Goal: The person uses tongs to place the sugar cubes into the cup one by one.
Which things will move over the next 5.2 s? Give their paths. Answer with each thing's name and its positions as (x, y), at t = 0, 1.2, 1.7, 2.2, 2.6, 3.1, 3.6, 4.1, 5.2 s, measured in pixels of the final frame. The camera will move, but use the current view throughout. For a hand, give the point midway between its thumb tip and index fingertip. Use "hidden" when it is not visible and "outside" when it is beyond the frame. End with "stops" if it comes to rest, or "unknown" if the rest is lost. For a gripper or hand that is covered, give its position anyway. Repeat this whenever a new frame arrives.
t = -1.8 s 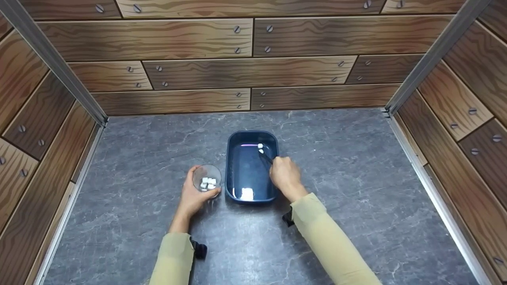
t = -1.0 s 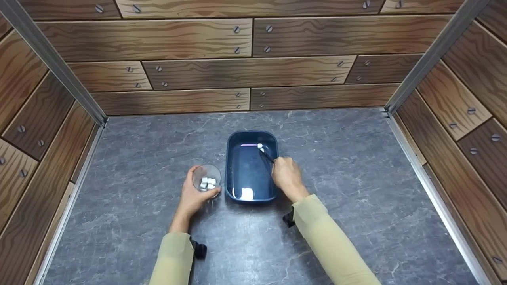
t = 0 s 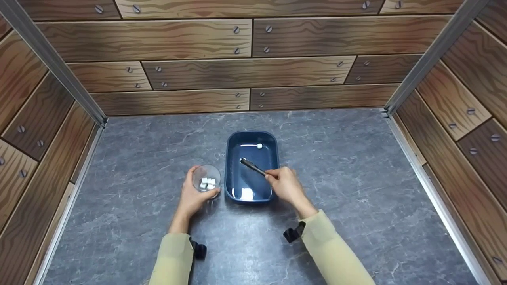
metal tongs: (255, 168) (234, 176) (253, 167) (263, 162) (266, 154) stops
right hand: (272, 176) (251, 184) (267, 175) (278, 168) (280, 161) stops

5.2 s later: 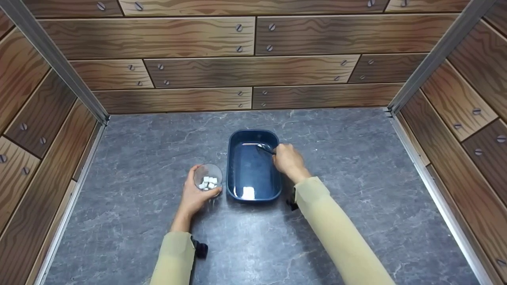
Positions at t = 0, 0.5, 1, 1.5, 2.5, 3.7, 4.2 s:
metal tongs: (269, 150) (269, 153) (266, 157) (262, 162) (251, 169) (255, 167) (289, 162)
white sugar cube: (260, 146) (261, 147) (257, 151) (251, 155) (236, 160) hidden hidden
right hand: (281, 159) (280, 161) (278, 164) (277, 170) (267, 178) (271, 177) (301, 173)

